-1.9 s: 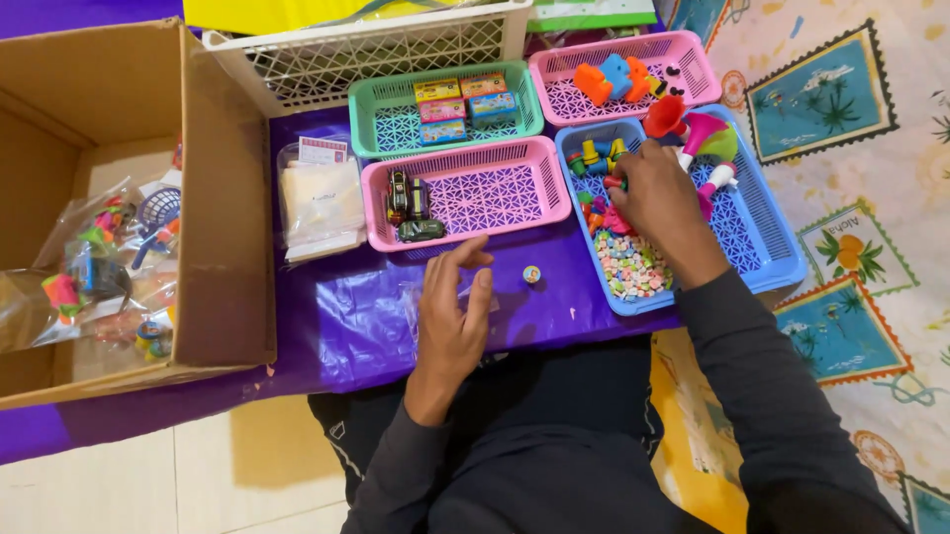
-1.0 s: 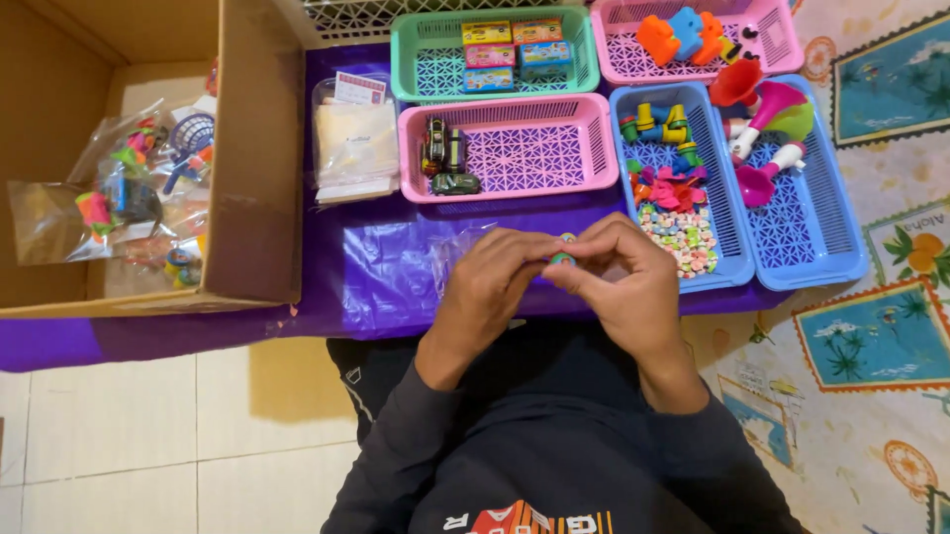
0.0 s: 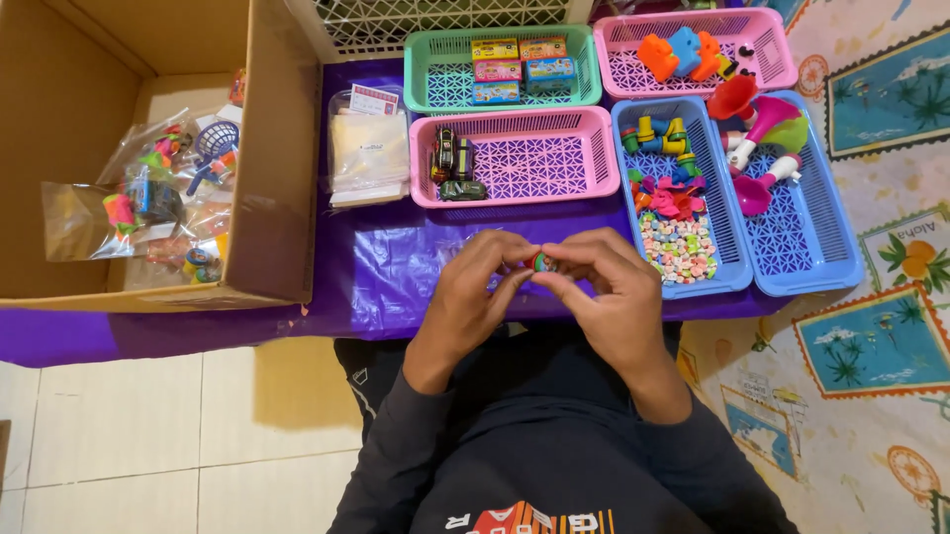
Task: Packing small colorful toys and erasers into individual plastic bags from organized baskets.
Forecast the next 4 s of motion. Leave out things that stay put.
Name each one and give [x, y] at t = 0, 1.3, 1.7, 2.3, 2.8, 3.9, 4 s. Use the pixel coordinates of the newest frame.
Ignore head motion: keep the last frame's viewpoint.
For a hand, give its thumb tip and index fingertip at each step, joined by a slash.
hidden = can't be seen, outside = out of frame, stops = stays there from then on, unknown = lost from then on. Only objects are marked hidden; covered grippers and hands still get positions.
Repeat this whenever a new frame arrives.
red toy stamp: [533, 261] [532, 286] [536, 280] [537, 290] [547, 286] [565, 290] [558, 292]
green stamp cap: [542, 263] [566, 278] [555, 280] [547, 288] [568, 285] [576, 289] [578, 292]
left hand: [535, 267]/[542, 250] [531, 290]/[535, 264] [536, 290]/[534, 261] [539, 293]/[539, 281] [555, 295]/[552, 248] [556, 301]/[556, 284] [558, 306]/[550, 271]
right hand: [535, 274]/[549, 246] [579, 282]/[567, 257] [562, 289]/[562, 259] [544, 296]/[553, 269] [564, 297]/[575, 271] stops

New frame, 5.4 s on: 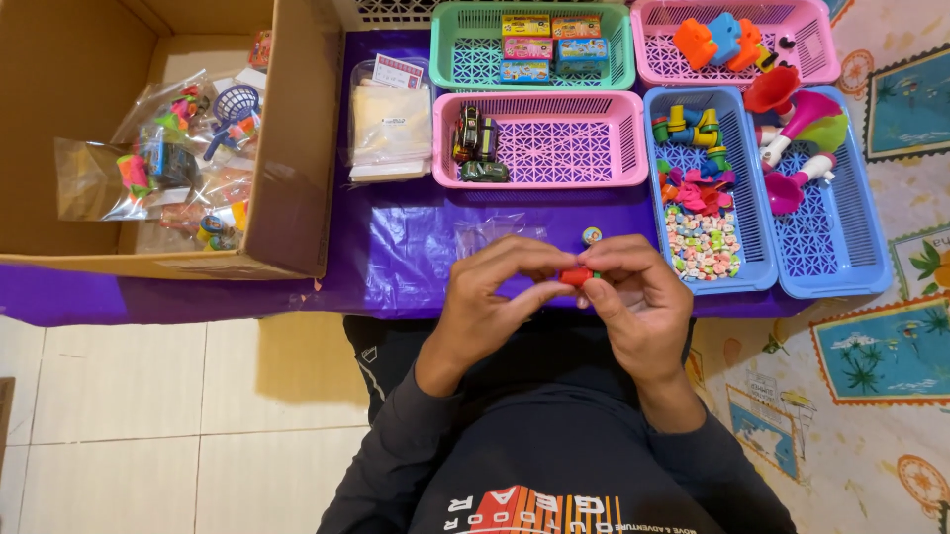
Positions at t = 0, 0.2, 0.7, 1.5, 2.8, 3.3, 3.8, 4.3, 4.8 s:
red toy stamp: [576, 276] [574, 273] [563, 276] [552, 275] [545, 279] [545, 280] [537, 279] [546, 271] [555, 270]
green stamp cap: [597, 276] [595, 273] [581, 270] [569, 271] [562, 277] [560, 276] [551, 273] [566, 274] [573, 266]
left hand: [576, 287]/[573, 258] [573, 283]/[571, 256] [567, 285]/[562, 262] [560, 285]/[553, 263] [557, 289]/[548, 274] [559, 290]/[545, 272] [553, 285]/[536, 267] [549, 281]/[537, 255] [561, 286]/[555, 254]
right hand: [591, 278]/[593, 259] [590, 279]/[591, 258] [583, 274]/[575, 253] [570, 277]/[569, 252] [560, 282]/[558, 257] [565, 278]/[561, 254] [555, 288]/[553, 267] [558, 281]/[561, 256] [570, 276]/[572, 249]

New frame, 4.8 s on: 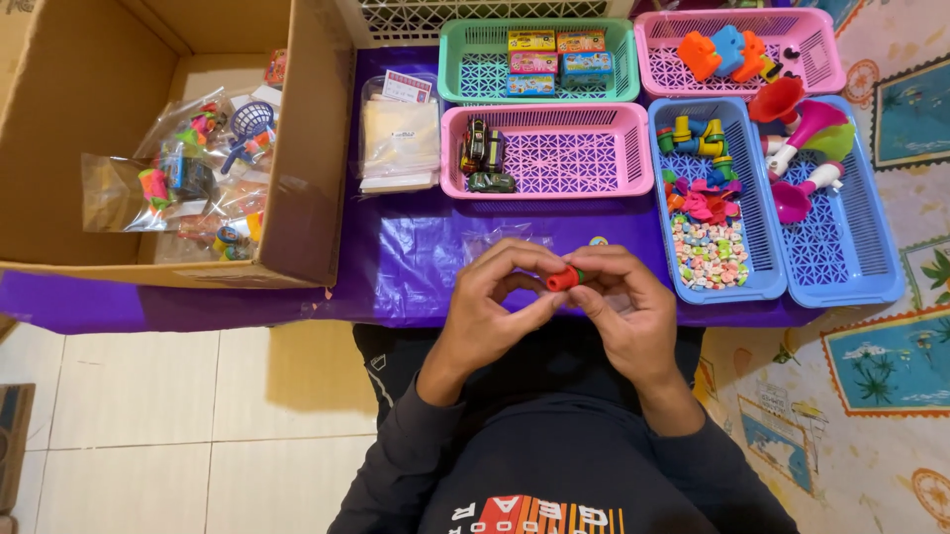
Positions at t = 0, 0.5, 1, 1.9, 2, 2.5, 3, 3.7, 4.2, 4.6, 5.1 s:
red toy stamp: [561, 279] [569, 278] [570, 284] [574, 273] [574, 277] [579, 288] [570, 294] [573, 290] [620, 279] [610, 272] hidden
green stamp cap: [579, 274] [571, 261] [576, 271] [573, 293] [577, 296] [573, 286] [569, 275] [568, 279] [607, 274] hidden hidden
left hand: [568, 294]/[561, 263] [574, 296]/[564, 241] [570, 290]/[575, 260] [574, 294]/[574, 246] [579, 300]/[575, 250] [577, 296]/[583, 264] [567, 287]/[568, 253] [569, 294]/[562, 261] [529, 276]/[535, 275] [496, 279]/[510, 273] [503, 280]/[522, 297]
right hand: [576, 285]/[579, 258] [588, 276]/[586, 256] [584, 279]/[584, 252] [574, 296]/[582, 281] [579, 299]/[585, 281] [582, 289]/[593, 278] [575, 307]/[585, 279] [575, 301]/[595, 267] [613, 283]/[610, 265] [599, 281]/[614, 253] [588, 256]/[596, 234]

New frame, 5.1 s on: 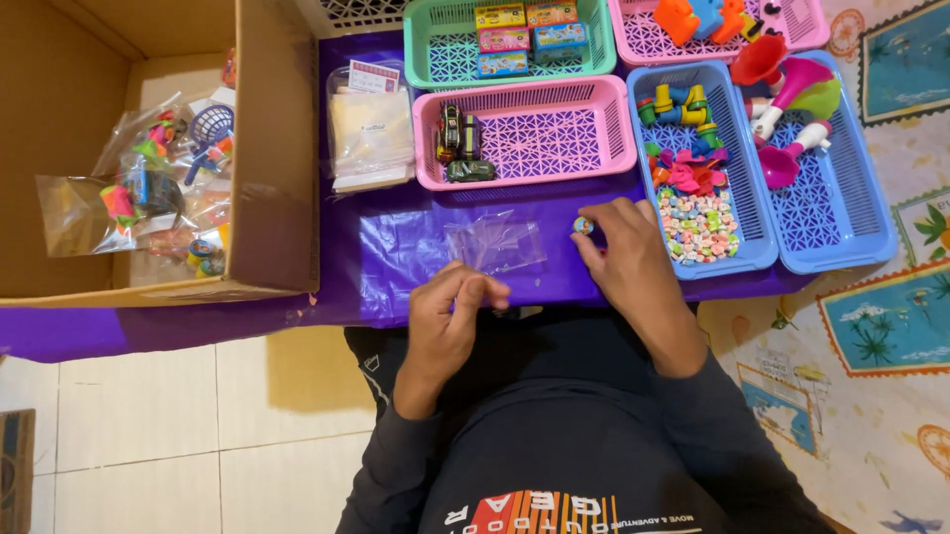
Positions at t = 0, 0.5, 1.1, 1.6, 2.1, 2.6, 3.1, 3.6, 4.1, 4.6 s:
blue toy stamp: [583, 230] [543, 279] [542, 277] [551, 278] [545, 296] [552, 296] [554, 286] [553, 271] [552, 280] [549, 284]
yellow stamp cap: [582, 224] [559, 278] [553, 277] [562, 276] [555, 303] [563, 304] [565, 295] [572, 277] [567, 282] [565, 285]
left hand: [486, 274]/[508, 289] [550, 294]/[548, 264] [544, 287]/[540, 270] [550, 285]/[547, 271] [554, 301]/[552, 281] [556, 296]/[560, 276] [552, 284]/[559, 266] [552, 287]/[542, 252] [553, 294]/[543, 260] [550, 292]/[541, 264]
right hand: [575, 239]/[582, 215] [554, 289]/[554, 255] [553, 278]/[551, 257] [560, 278]/[557, 255] [559, 293]/[565, 285] [575, 284]/[575, 285] [581, 267]/[574, 280] [562, 281]/[568, 252] [565, 276]/[568, 258] [563, 280]/[567, 260]

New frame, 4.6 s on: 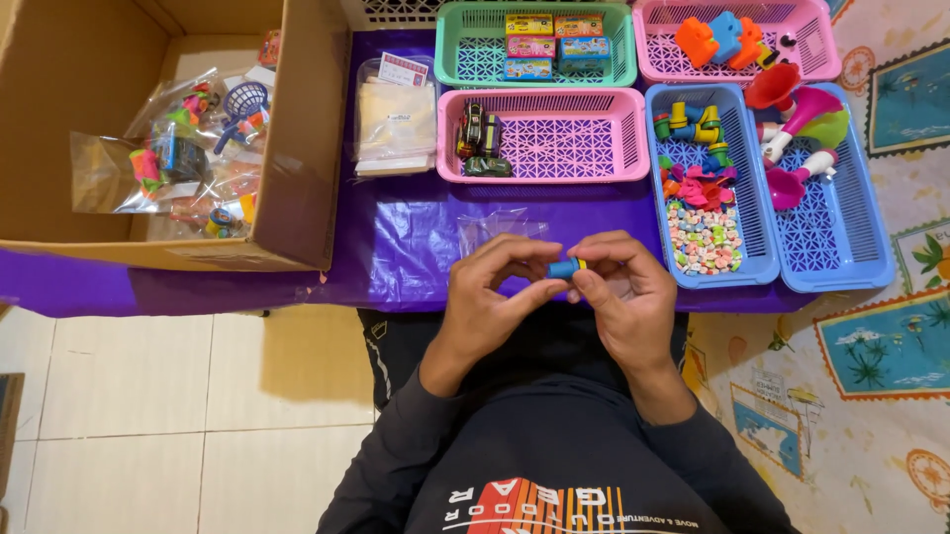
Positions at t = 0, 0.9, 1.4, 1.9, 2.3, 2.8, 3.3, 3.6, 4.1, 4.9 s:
yellow stamp cap: [582, 266] [577, 265] [576, 266] [569, 264] [571, 269] [578, 274] [584, 282] stops
left hand: [564, 278]/[557, 249] [556, 269]/[550, 241] [560, 275]/[556, 246] [557, 273]/[559, 253] [557, 276]/[559, 259] [546, 279]/[548, 255] [543, 275]/[557, 258] [544, 274]/[553, 252] [552, 277]/[558, 254] [554, 282]/[559, 257]
right hand: [576, 268]/[581, 251] [580, 267]/[578, 249] [574, 270]/[577, 250] [568, 272]/[575, 247] [567, 277]/[573, 255] [591, 275]/[579, 258] [599, 283]/[581, 263] stops

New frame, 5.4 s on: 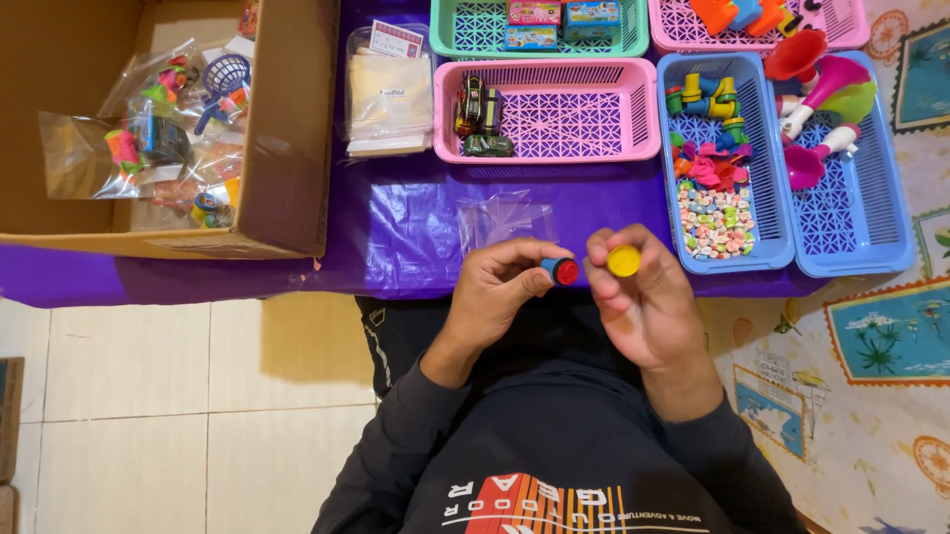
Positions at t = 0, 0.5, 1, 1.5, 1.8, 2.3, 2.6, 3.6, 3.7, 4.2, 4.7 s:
yellow stamp cap: [623, 261] [628, 249] [639, 258] [627, 247] [632, 246] [629, 249] [617, 251] [571, 269] stops
right hand: [652, 250]/[610, 244] [653, 233]/[609, 236] [670, 241]/[623, 241] [632, 262]/[632, 224] [638, 258]/[638, 227] [641, 261]/[630, 229] [627, 262]/[616, 232] [568, 279]/[575, 247] [566, 279]/[573, 250] [564, 285]/[574, 256] [567, 293]/[581, 246]

